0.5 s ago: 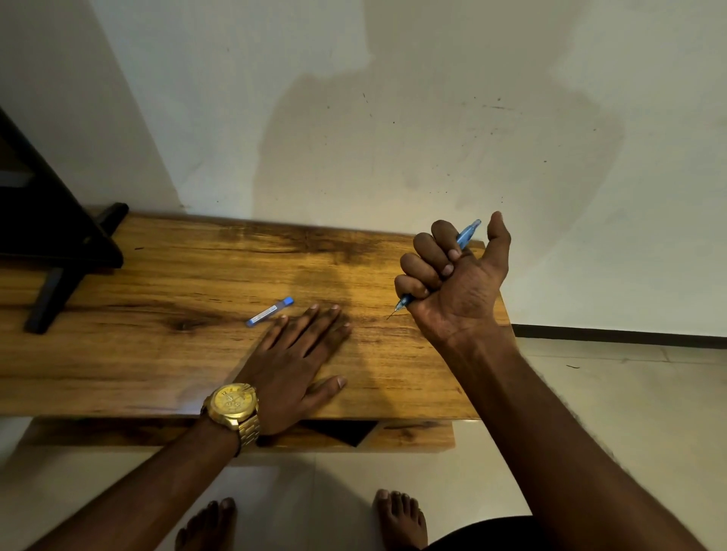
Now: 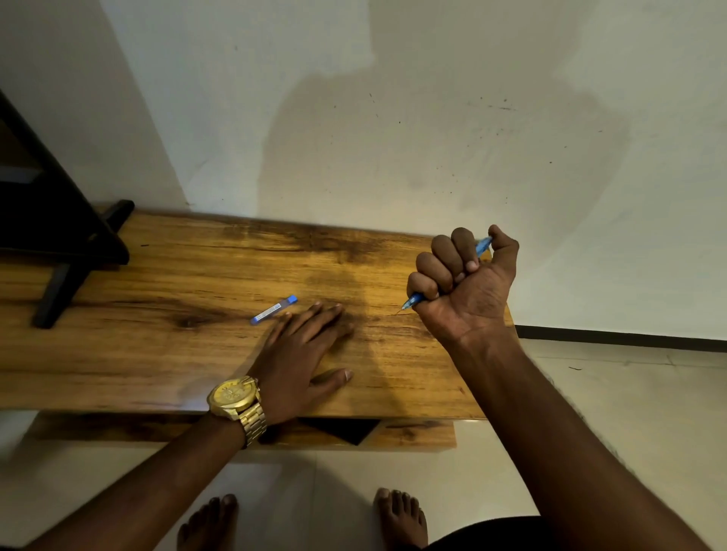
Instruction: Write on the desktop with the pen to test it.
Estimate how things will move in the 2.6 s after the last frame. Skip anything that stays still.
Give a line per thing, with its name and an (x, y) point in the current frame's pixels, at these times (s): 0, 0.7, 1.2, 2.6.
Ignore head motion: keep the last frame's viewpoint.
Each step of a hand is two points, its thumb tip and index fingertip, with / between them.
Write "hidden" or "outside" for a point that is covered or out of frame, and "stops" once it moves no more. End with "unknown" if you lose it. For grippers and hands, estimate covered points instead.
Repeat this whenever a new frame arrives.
blue click pen: (448, 274) (437, 278) (411, 291) (348, 318)
left hand: (352, 369)/(353, 318) (375, 332)/(344, 347) (369, 331)/(339, 343) (323, 345)/(317, 324)
right hand: (479, 227)/(468, 269) (461, 233)/(457, 269) (438, 241)/(428, 277) (343, 305)/(363, 313)

